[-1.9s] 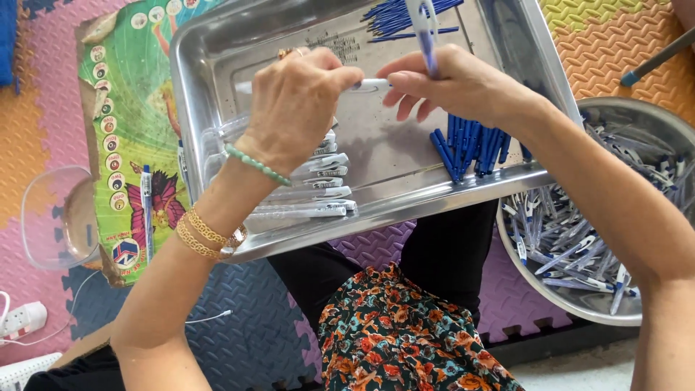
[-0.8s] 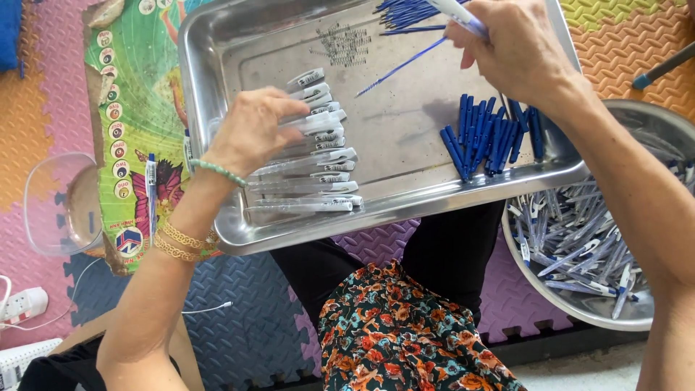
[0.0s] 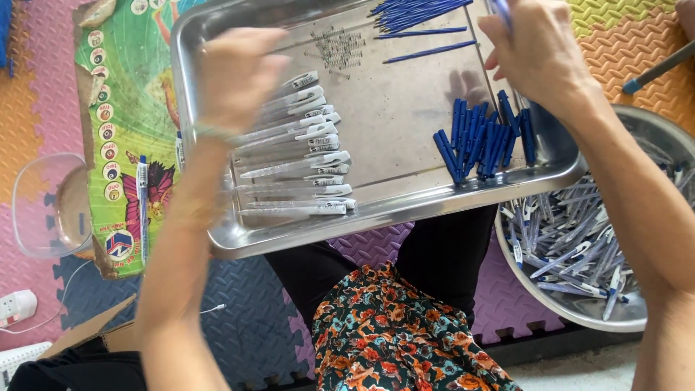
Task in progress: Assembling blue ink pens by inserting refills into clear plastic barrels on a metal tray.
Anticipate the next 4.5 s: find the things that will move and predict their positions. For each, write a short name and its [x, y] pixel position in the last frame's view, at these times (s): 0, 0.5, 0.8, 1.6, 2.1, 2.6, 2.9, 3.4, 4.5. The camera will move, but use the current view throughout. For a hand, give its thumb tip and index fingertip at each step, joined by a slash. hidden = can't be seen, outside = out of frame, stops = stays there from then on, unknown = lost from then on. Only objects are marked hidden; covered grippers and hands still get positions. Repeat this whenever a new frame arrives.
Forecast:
blue and white click pen: [502, 11] [406, 53] [386, 55] [440, 58] [489, 73] [466, 86] [466, 83] [415, 207] [494, 66]
clear pen barrel with white clip: [142, 209] [133, 199] [139, 194] [332, 146] [339, 136] [346, 138] [345, 140] [352, 142] [334, 183]
left hand: [282, 59]/[285, 30] [146, 187]/[117, 162] [135, 164]/[128, 155] [327, 132]/[334, 91] [341, 147]/[348, 106] [346, 147]/[356, 112] [347, 149]/[357, 113] [354, 141]/[358, 106] [341, 185]/[374, 115]
right hand: [486, 23]/[491, 19] [417, 71]/[418, 72] [411, 61]/[403, 55] [346, 111]/[337, 72] [379, 127]/[388, 106] [364, 117]/[386, 113] [360, 117]/[386, 116] [362, 145]/[362, 152] [488, 89]/[495, 110]

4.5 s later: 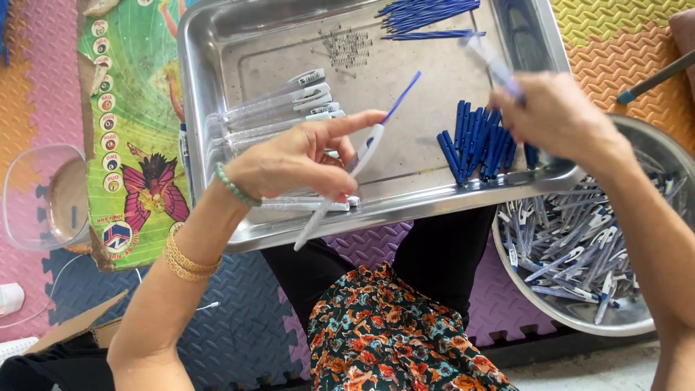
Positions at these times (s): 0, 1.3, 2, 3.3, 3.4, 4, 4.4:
blue and white click pen: [502, 74] [485, 14] [513, 13] [504, 28] [491, 34] [416, 43] [479, 45]
clear pen barrel with white clip: [342, 185] [306, 115] [304, 123] hidden hidden hidden hidden
clear pen barrel with white clip: [184, 152] [184, 152] [184, 152] [77, 136] [80, 133] [365, 143] [378, 165]
thin blue ink refill: [397, 102] [411, 35] [438, 43] hidden hidden hidden hidden
blue plastic plunger: hidden hidden hidden [45, 74] [45, 37] hidden hidden
left hand: [351, 187]/[384, 117] [310, 107]/[327, 104] [329, 61]/[331, 60] [71, 91]/[66, 67] [76, 72]/[46, 24] [362, 144]/[375, 110] [374, 154]/[397, 118]
right hand: [495, 97]/[500, 117] [454, 2]/[446, 14] [483, 11]/[474, 24] [484, 2]/[458, 54] [449, 20]/[439, 51] [377, 62]/[377, 80] [409, 47]/[404, 87]

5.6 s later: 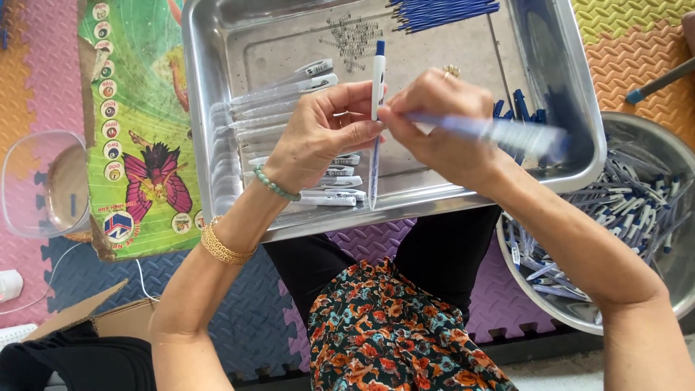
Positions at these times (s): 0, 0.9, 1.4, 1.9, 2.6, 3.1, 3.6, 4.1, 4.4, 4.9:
blue and white click pen: [478, 128] [485, 76] [488, 52] [433, 35] [417, 13] [463, 0] [410, 56] [417, 50] [489, 34] [505, 68]
clear pen barrel with white clip: [376, 128] [371, 178] [340, 100] [299, 34] [290, 104] hidden hidden hidden hidden hidden
clear pen barrel with white clip: hidden hidden hidden hidden hidden hidden hidden hidden [127, 118] [335, 123]
thin blue ink refill: hidden hidden hidden [391, 57] [401, 55] [433, 43] stops
blue plastic plunger: [380, 48] [445, 33] hidden hidden hidden hidden hidden hidden hidden hidden
left hand: [377, 131]/[382, 87] [370, 179]/[404, 101] [338, 101]/[367, 79] [340, 39]/[351, 43] [296, 114]/[307, 86] [361, 64]/[370, 50] [176, 103]/[171, 91] [197, 153]/[192, 139] [131, 115]/[123, 98] [339, 135]/[341, 87]
right hand: [384, 111]/[402, 112] outside/[463, 28] [476, 74]/[474, 65] [406, 61]/[400, 68] [411, 47]/[426, 62] [463, 32]/[464, 39] [433, 64]/[430, 68] [436, 59]/[430, 49] [466, 32]/[461, 67] [395, 111]/[396, 88]

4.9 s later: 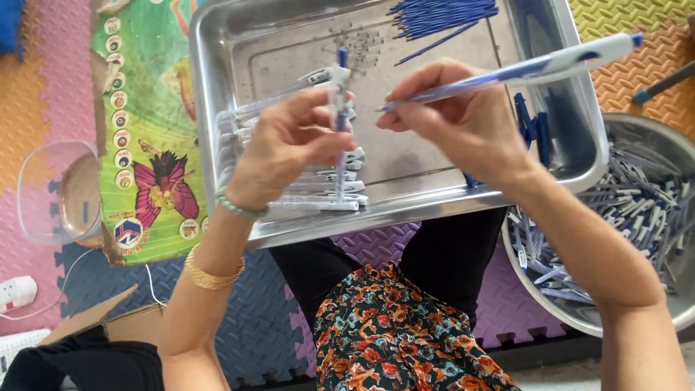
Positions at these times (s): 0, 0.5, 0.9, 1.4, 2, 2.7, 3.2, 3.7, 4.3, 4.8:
blue and white click pen: [510, 74] [502, 89] [502, 90] [517, 121] [481, 82] [444, 42] hidden hidden [383, 59] [413, 120]
clear pen barrel with white clip: [341, 130] [373, 136] [374, 135] [378, 142] [377, 177] [349, 147] [289, 42] [285, 85] [295, 83] [287, 85]
thin blue ink refill: hidden hidden hidden hidden [430, 103] [407, 93] [420, 34] [457, 64] hidden hidden
blue plastic plunger: [342, 58] [379, 66] [378, 61] [398, 69] [475, 48] [374, 94] [374, 94] [374, 94] [374, 94] [427, 131]
left hand: [345, 142]/[347, 95] [380, 148]/[381, 100] [384, 147]/[386, 103] [388, 151]/[395, 106] [385, 187]/[414, 116] [361, 151]/[397, 94] [323, 47]/[315, 38] [282, 81]/[306, 63] [292, 81]/[308, 70] [204, 107]/[201, 71]
right hand: [400, 118]/[401, 95] [389, 119]/[403, 114] [387, 115]/[403, 114] [424, 117]/[433, 128] [519, 0]/[496, 41] [420, 74]/[410, 84] outside/[462, 11] [497, 16]/[500, 28] [412, 69]/[394, 52] [441, 119]/[435, 119]

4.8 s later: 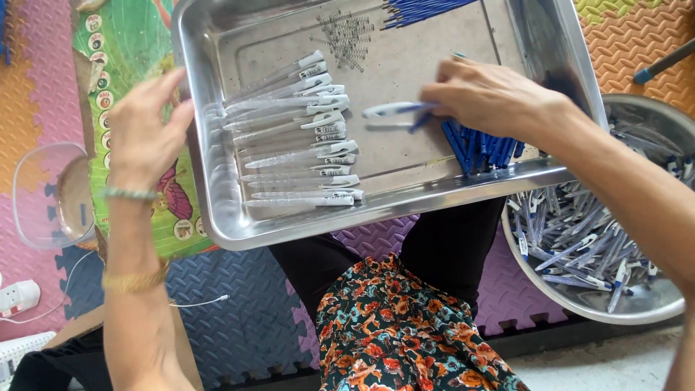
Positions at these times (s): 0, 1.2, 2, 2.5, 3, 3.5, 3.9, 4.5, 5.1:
blue and white click pen: [407, 109] [366, 84] [381, 162] [489, 56] [501, 40] [492, 54] [485, 73] [444, 18] [510, 38]
clear pen barrel with white clip: hidden hidden [107, 140] [326, 85] [363, 96] [367, 103] [366, 106] [374, 122] [359, 155]
blue plastic plunger: [421, 119] [365, 118] hidden hidden hidden hidden hidden hidden hidden
left hand: [189, 102]/[184, 65] [204, 173]/[192, 148] [117, 160]/[98, 126] [340, 109]/[341, 60] [368, 108]/[376, 64] [371, 120]/[377, 78] [375, 119]/[375, 82] [376, 139]/[391, 91] [372, 157]/[392, 87]
right hand: [436, 106]/[430, 106] [386, 95]/[379, 90] [406, 163]/[388, 156] [448, 67]/[429, 97] [395, 84]/[410, 69] [384, 88]/[405, 74] [380, 88]/[403, 84] [407, 60]/[390, 47] [507, 17]/[498, 54]

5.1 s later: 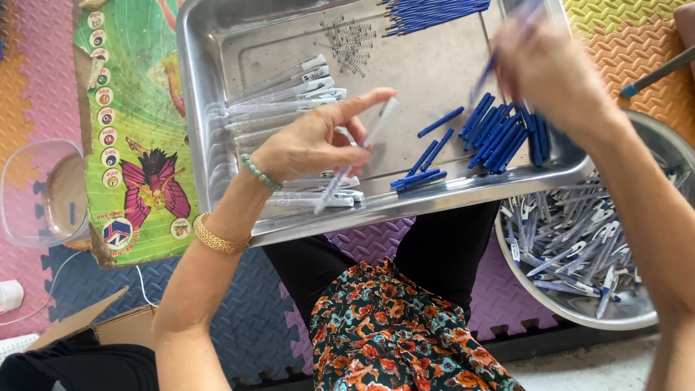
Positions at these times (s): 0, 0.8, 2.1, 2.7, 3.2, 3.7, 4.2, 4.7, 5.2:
blue and white click pen: [505, 46] [452, 18] [447, 34] [448, 50] [469, 57] [488, 41] [441, 45] [504, 106] [505, 108]
clear pen barrel with white clip: [356, 155] [320, 24] [278, 72] [271, 71] stops
clear pen barrel with white clip: hidden hidden hidden hidden hidden [235, 143] [364, 138] stops
thin blue ink refill: hidden [397, 41] [412, 51] hidden hidden hidden hidden hidden hidden
left hand: [368, 158]/[390, 89] [342, 9]/[335, 24] [283, 73]/[294, 60] [178, 143]/[174, 125] [179, 175]/[187, 153] [249, 172]/[233, 108] [362, 163]/[372, 122] [367, 154]/[374, 111] [373, 157]/[379, 106]
right hand: [502, 25]/[493, 61] [414, 39]/[402, 45] [456, 41]/[452, 30] [464, 51]/[450, 31] [467, 67]/[457, 46] [435, 85]/[413, 79] [393, 66]/[375, 52] [390, 127]/[400, 114] [387, 127]/[405, 121]

